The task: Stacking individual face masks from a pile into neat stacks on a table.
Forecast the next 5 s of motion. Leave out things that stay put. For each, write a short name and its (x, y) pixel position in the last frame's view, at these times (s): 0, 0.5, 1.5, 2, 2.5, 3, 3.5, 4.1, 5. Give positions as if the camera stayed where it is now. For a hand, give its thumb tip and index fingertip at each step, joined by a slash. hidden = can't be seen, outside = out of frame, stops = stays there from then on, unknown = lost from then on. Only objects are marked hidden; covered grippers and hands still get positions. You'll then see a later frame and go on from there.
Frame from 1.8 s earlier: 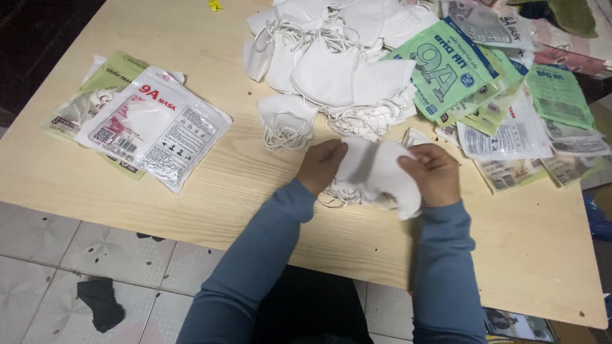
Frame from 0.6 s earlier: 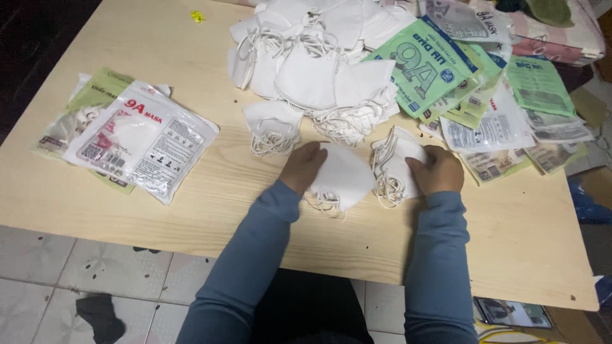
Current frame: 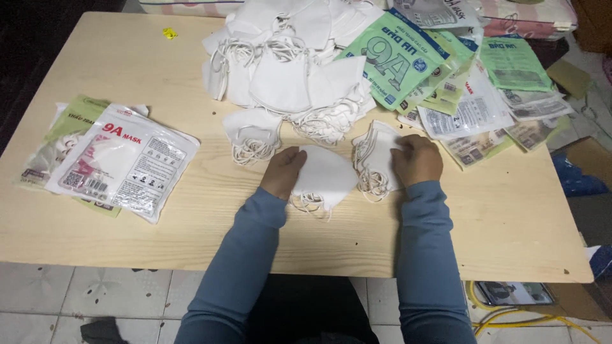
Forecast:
stack of white masks: (322, 179) (321, 179) (323, 184) (323, 172) (322, 179) (310, 184) (324, 186) (327, 177) (317, 185)
white face mask: (382, 156) (383, 155) (330, 177) hidden hidden hidden hidden hidden hidden
white face mask: hidden hidden (388, 155) (388, 155) (375, 157) (317, 179) (311, 181) hidden hidden
white face mask: hidden hidden hidden hidden hidden (354, 153) (354, 153) (354, 153) (318, 178)
left hand: (305, 154)/(303, 151) (304, 154)/(307, 150) (311, 148)/(317, 149) (301, 146)/(307, 146) (307, 149)/(301, 148) (305, 148)/(305, 146) (314, 155)/(320, 157) (308, 153)/(307, 152) (305, 148)/(310, 150)
right hand: (395, 150)/(400, 141) (394, 149)/(400, 143) (328, 167)/(334, 149) (383, 151)/(403, 139) (396, 146)/(402, 135) (340, 154)/(345, 147) (335, 153)/(336, 148) (395, 154)/(410, 142) (347, 152)/(350, 148)

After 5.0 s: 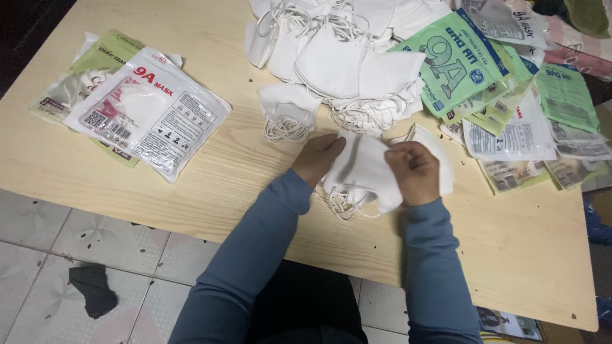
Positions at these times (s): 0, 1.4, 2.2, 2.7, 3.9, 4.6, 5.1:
stack of white masks: (346, 178) (358, 174) (356, 181) (358, 168) (356, 174) (360, 167) (357, 168)
white face mask: (433, 153) (435, 154) (364, 173) hidden hidden hidden hidden
white face mask: hidden hidden (427, 155) (427, 155) (369, 168) hidden hidden
left hand: (344, 136)/(346, 140) (347, 144)/(347, 141) (357, 150)/(359, 144) (346, 137)/(348, 133) (355, 145)/(356, 137) (346, 138)/(348, 134) (345, 139)/(344, 134)
right hand: (388, 151)/(392, 147) (460, 143)/(467, 145) (367, 160)/(376, 154) (427, 157)/(454, 142) (379, 158)/(387, 152) (425, 157)/(452, 144) (434, 157)/(453, 147)

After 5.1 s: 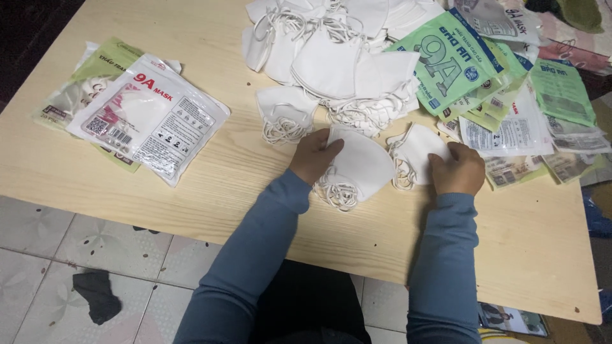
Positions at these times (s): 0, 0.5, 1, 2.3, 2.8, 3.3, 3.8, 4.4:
white face mask: (421, 153) (420, 153) (393, 165) hidden hidden hidden hidden hidden
white face mask: hidden hidden (423, 144) (423, 144) (420, 150) (366, 167) hidden hidden
left hand: (343, 139)/(341, 135) (343, 141)/(340, 135) (338, 143)/(337, 139) (343, 149)/(335, 117) (347, 144)/(352, 135) (343, 146)/(342, 148) (347, 145)/(342, 146) (344, 143)/(344, 137)
right hand: (432, 155)/(450, 145) (443, 153)/(444, 150) (416, 147)/(419, 143) (426, 158)/(451, 141) (438, 142)/(445, 142) (388, 149)/(393, 143) (423, 157)/(448, 144) (433, 157)/(438, 154)

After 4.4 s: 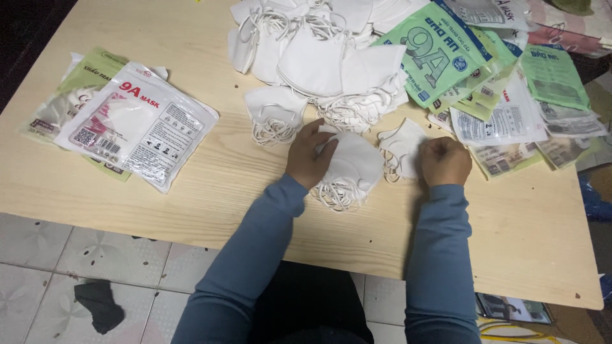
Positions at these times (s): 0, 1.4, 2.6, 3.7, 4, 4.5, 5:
white face mask: (404, 147) (358, 164) (354, 166) (350, 162) (354, 162) (348, 150) hidden
white face mask: hidden (412, 142) (412, 142) (412, 142) (412, 142) (408, 149) (421, 132)
left hand: (333, 140)/(333, 134) (329, 131)/(337, 136) (328, 132)/(339, 134) (333, 133)/(339, 133) (344, 141)/(348, 137) (320, 127)/(324, 121) (332, 147)/(327, 109)
right hand: (425, 149)/(430, 146) (378, 147)/(380, 139) (368, 149)/(370, 142) (370, 145)/(374, 140) (368, 146)/(372, 139) (418, 147)/(440, 146) (439, 134)/(444, 133)

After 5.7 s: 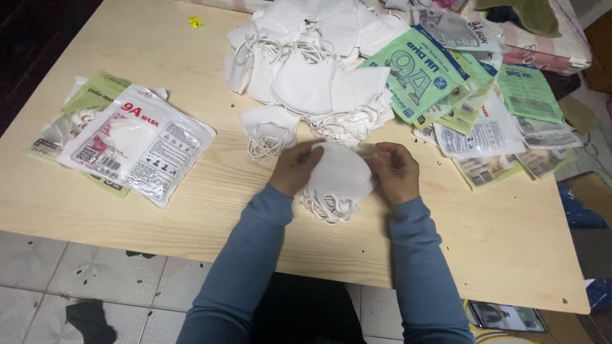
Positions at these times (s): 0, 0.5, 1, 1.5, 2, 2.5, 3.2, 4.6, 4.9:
stack of white masks: (337, 184) (323, 187) (362, 152) (370, 145) stops
white face mask: (340, 172) (288, 128) (326, 162) (329, 176) (326, 178) hidden hidden hidden hidden
thin stack of white masks: hidden hidden hidden hidden hidden (319, 180) (331, 182) stops
white face mask: hidden hidden hidden hidden (381, 147) (341, 183) hidden hidden hidden
white face mask: hidden hidden hidden hidden hidden hidden (372, 144) (331, 181) (329, 180)
left hand: (325, 149)/(327, 145) (254, 119)/(265, 106) (307, 142)/(309, 136) (315, 150)/(322, 146) (314, 151)/(317, 151) (312, 151)/(320, 152) (320, 157)/(324, 154) (310, 151)/(320, 154) (321, 155)/(326, 151)
right hand: (375, 154)/(380, 144) (328, 190)/(343, 163) (372, 160)/(393, 123) (379, 158)/(387, 136) (403, 145)/(411, 143) (352, 164)/(357, 159) (380, 149)/(385, 142) (347, 165)/(349, 160) (345, 164)/(348, 160)

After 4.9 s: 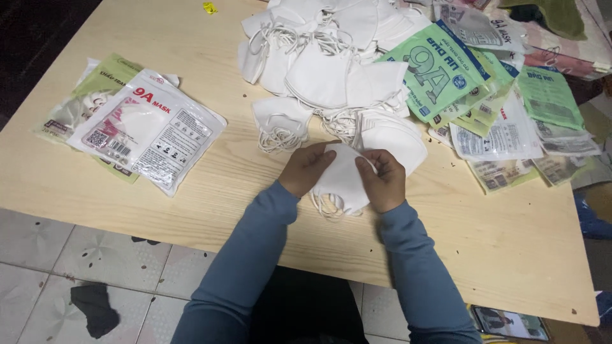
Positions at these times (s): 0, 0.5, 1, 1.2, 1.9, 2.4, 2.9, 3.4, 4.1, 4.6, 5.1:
thin stack of white masks: (339, 180) (337, 182) (334, 174) (326, 176) (341, 175) (337, 180) (327, 180) (341, 180) (338, 178) (337, 177) (326, 182)
white face mask: hidden (388, 144) (402, 146) (360, 169) hidden hidden hidden hidden hidden hidden hidden
white face mask: hidden hidden hidden hidden (393, 142) (395, 143) (349, 172) (346, 176) hidden hidden hidden
white face mask: hidden hidden hidden hidden hidden hidden hidden hidden (392, 141) (392, 142) (357, 171)
left hand: (336, 151)/(340, 146) (330, 152)/(337, 149) (319, 147)/(325, 145) (322, 144)/(327, 145) (325, 149)/(329, 147) (326, 150)/(330, 150) (328, 144)/(327, 144) (330, 154)/(337, 146) (326, 151)/(332, 146) (325, 149)/(329, 146) (319, 151)/(322, 149)
right hand: (359, 160)/(362, 157) (389, 152)/(410, 132) (434, 143)/(439, 144) (381, 153)/(388, 149) (405, 146)/(412, 144) (408, 147)/(417, 146) (361, 164)/(367, 161) (364, 150)/(371, 149) (405, 147)/(418, 135) (415, 142)/(419, 138) (376, 154)/(377, 150)

